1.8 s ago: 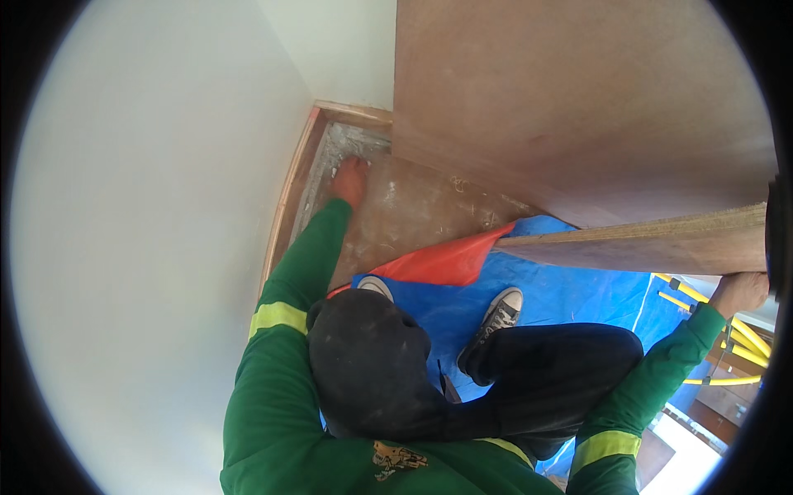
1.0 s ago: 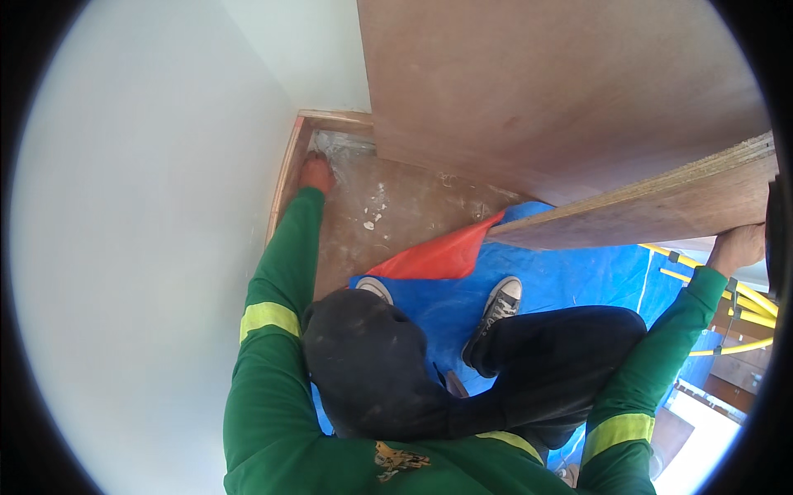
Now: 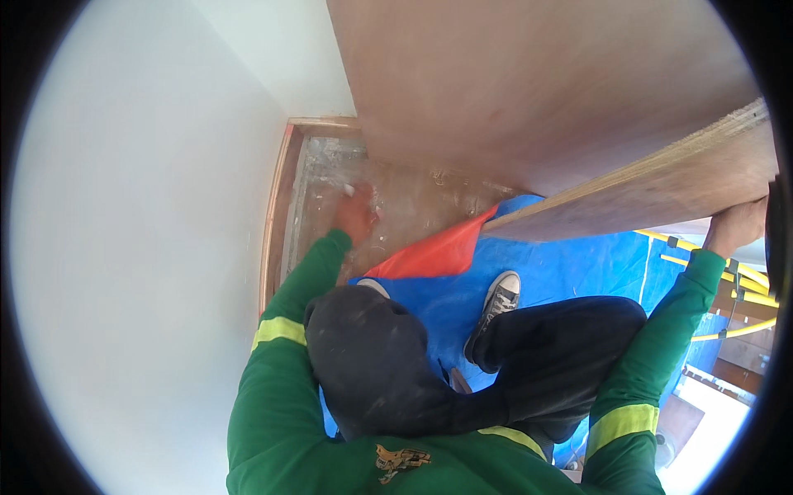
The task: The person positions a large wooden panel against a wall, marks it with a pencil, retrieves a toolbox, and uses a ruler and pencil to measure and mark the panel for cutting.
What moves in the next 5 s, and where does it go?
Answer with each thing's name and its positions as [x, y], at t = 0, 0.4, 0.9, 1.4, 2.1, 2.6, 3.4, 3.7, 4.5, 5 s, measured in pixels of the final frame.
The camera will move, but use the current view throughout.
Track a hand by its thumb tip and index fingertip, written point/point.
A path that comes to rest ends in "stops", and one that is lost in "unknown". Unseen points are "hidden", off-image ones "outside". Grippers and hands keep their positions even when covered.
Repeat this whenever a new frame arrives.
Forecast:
long narrow plywood panel: [688, 179] [690, 173] [691, 147] hidden hidden outside hidden hidden outside outside
left hand: [377, 211]/[371, 187] [355, 197]/[335, 178] [381, 189]/[383, 165] [758, 230]/[652, 40] unknown

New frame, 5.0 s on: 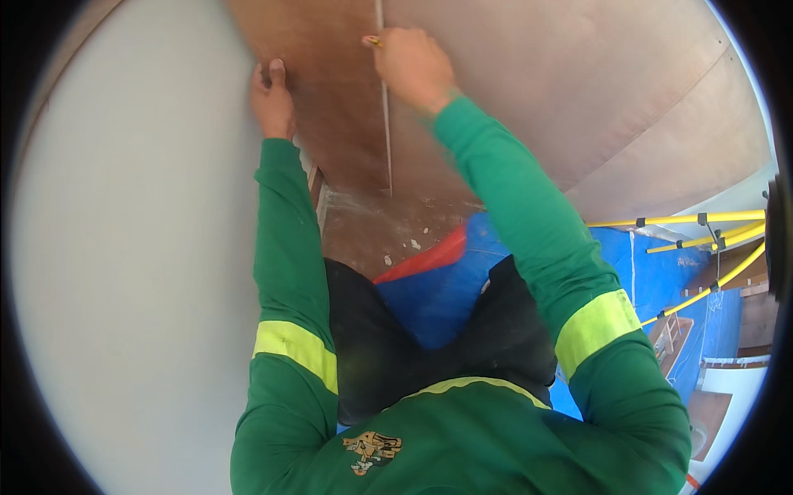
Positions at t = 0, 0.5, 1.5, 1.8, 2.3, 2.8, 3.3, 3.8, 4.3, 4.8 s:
long narrow plywood panel: [322, 49] [346, 70] [353, 76] [351, 76] [351, 79] [352, 64] [336, 50] outside outside outside
yellow pencil: [375, 42] [419, 29] [427, 43] [425, 42] [422, 42] [422, 50] [395, 130] [383, 129] [383, 111] [412, 103]
left hand: [275, 59]/[261, 66] [302, 80]/[291, 71] [338, 200]/[339, 200] [342, 199]/[342, 198] [339, 202]/[338, 201] [348, 254]/[339, 247] [287, 51]/[282, 60] [276, 54]/[258, 63] [354, 36]/[281, 35] [376, 32]/[295, 8]
right hand: [372, 43]/[383, 50] [394, 34]/[429, 25] [390, 47]/[418, 55] [387, 43]/[414, 52] [387, 45]/[416, 56] [387, 53]/[413, 60] [385, 128]/[400, 134] [375, 127]/[384, 133] [373, 110]/[389, 117] [395, 111]/[407, 113]

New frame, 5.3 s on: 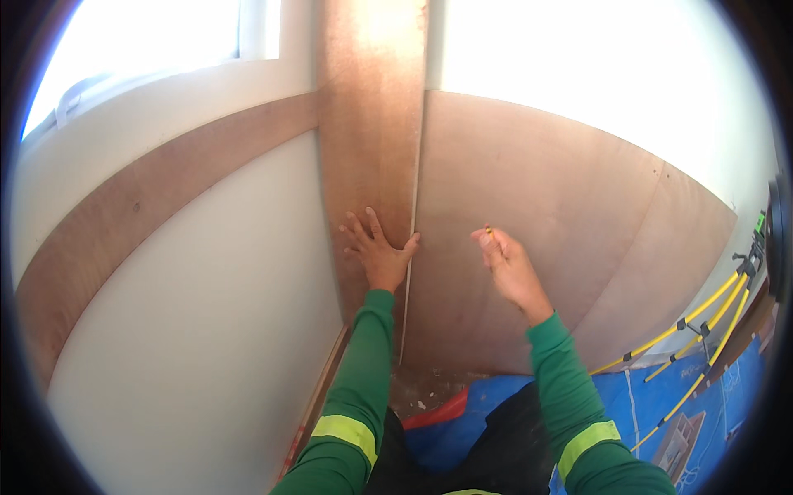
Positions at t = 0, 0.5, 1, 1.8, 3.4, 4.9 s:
yellow pencil: [489, 231] [519, 140] [452, 114] [448, 110] [437, 116] [438, 112]
right hand: [483, 235]/[475, 244] [509, 134]/[497, 144] [442, 104]/[444, 105] [439, 101]/[440, 103] [430, 106]/[432, 107] [431, 104]/[433, 105]

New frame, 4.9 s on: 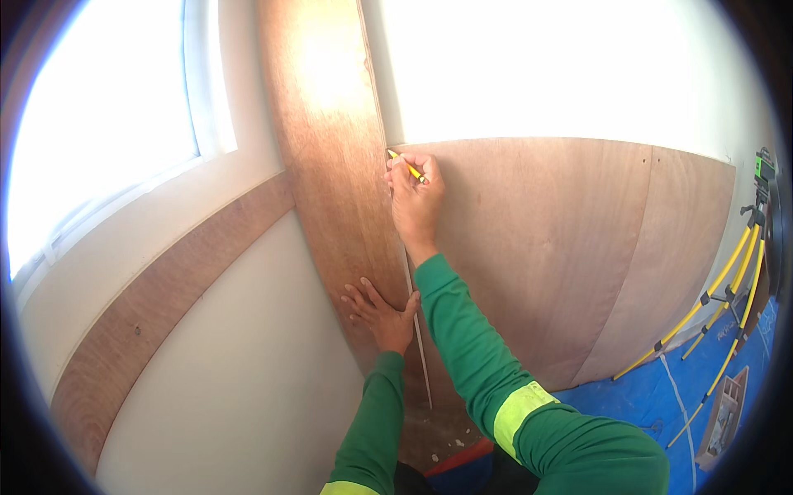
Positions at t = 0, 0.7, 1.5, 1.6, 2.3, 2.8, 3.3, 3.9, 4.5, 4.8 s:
long narrow plywood panel: hidden [339, 184] [349, 177] [349, 178] [372, 193] stops
yellow pencil: [408, 167] [399, 180] [372, 221] [374, 221] [293, 153] stops
right hand: [398, 161]/[401, 161] [389, 175]/[391, 174] [366, 224]/[369, 218] [366, 225]/[368, 219] [291, 160]/[293, 154] stops

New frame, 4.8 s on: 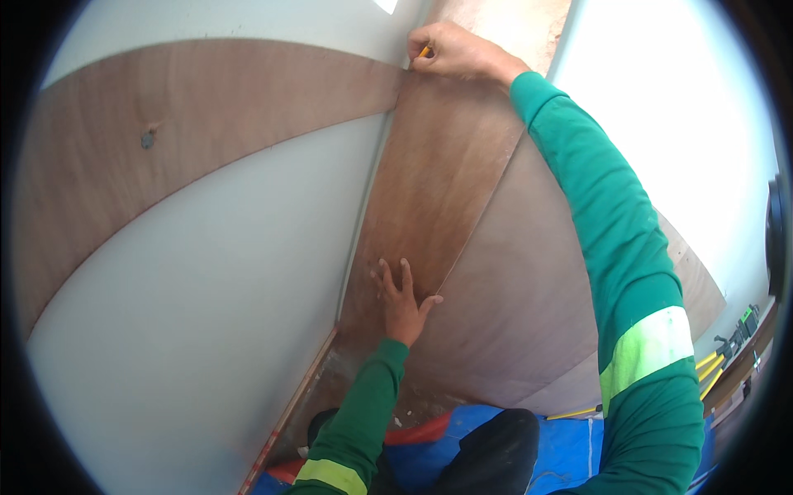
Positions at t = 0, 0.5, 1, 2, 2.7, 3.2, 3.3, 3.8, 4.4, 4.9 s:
long narrow plywood panel: [452, 142] [449, 141] [447, 141] [434, 126] [422, 115] [431, 162] [427, 181] [523, 254] [675, 444] outside
yellow pencil: [424, 53] [421, 52] [437, 48] [571, 456] outside outside outside outside hidden hidden
left hand: [442, 298]/[402, 259] [441, 298]/[401, 259] [441, 298]/[400, 259] [432, 293]/[394, 252] [381, 157]/[371, 164] [401, 168]/[389, 157] [411, 172]/[401, 162] [534, 252]/[527, 252] [635, 448]/[621, 451] outside
right hand: [415, 61]/[420, 61] [419, 63]/[421, 63] [432, 56]/[437, 55] [563, 454]/[557, 452] outside outside outside outside unknown

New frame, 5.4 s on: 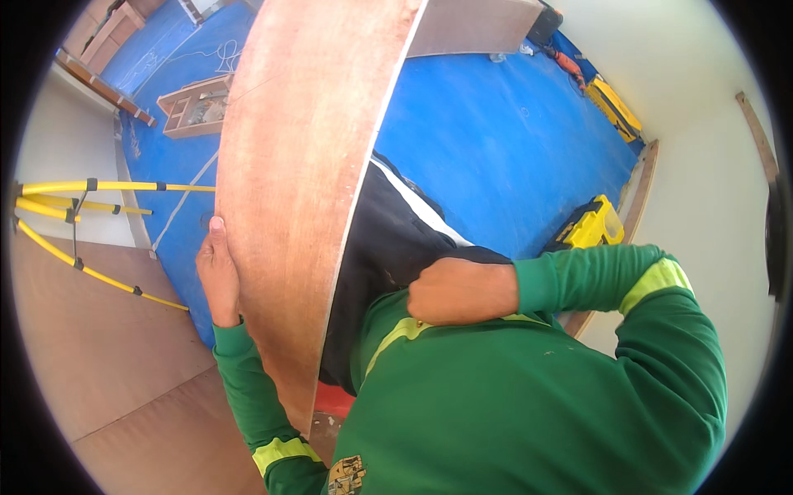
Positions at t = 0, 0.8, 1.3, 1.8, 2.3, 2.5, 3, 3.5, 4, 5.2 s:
long narrow plywood panel: [291, 186] [307, 93] [289, 52] [281, 52] [277, 67] [275, 63] [283, 56] [287, 66] [280, 108] [274, 131]
yellow pencil: [475, 271] [485, 285] hidden hidden hidden hidden hidden hidden hidden hidden
yellow and black toolbox: [592, 226] [592, 226] [592, 226] [589, 246] [576, 255] [576, 255] [577, 254] stops
left hand: [213, 220]/[229, 222] [220, 210]/[229, 218] [203, 204]/[209, 212] [188, 219]/[185, 220] [190, 222]/[194, 219] [187, 225]/[192, 221] [180, 223]/[178, 218] [182, 226]/[179, 221] [179, 246]/[175, 240] [209, 247]/[212, 246]
right hand: [434, 316]/[441, 307] [476, 296]/[471, 293] [591, 264]/[594, 275] [591, 259]/[594, 266] [605, 269]/[592, 281] [602, 259]/[600, 275] [589, 258]/[591, 267] [536, 263]/[545, 261] [560, 275]/[551, 259] [563, 281]/[551, 259]

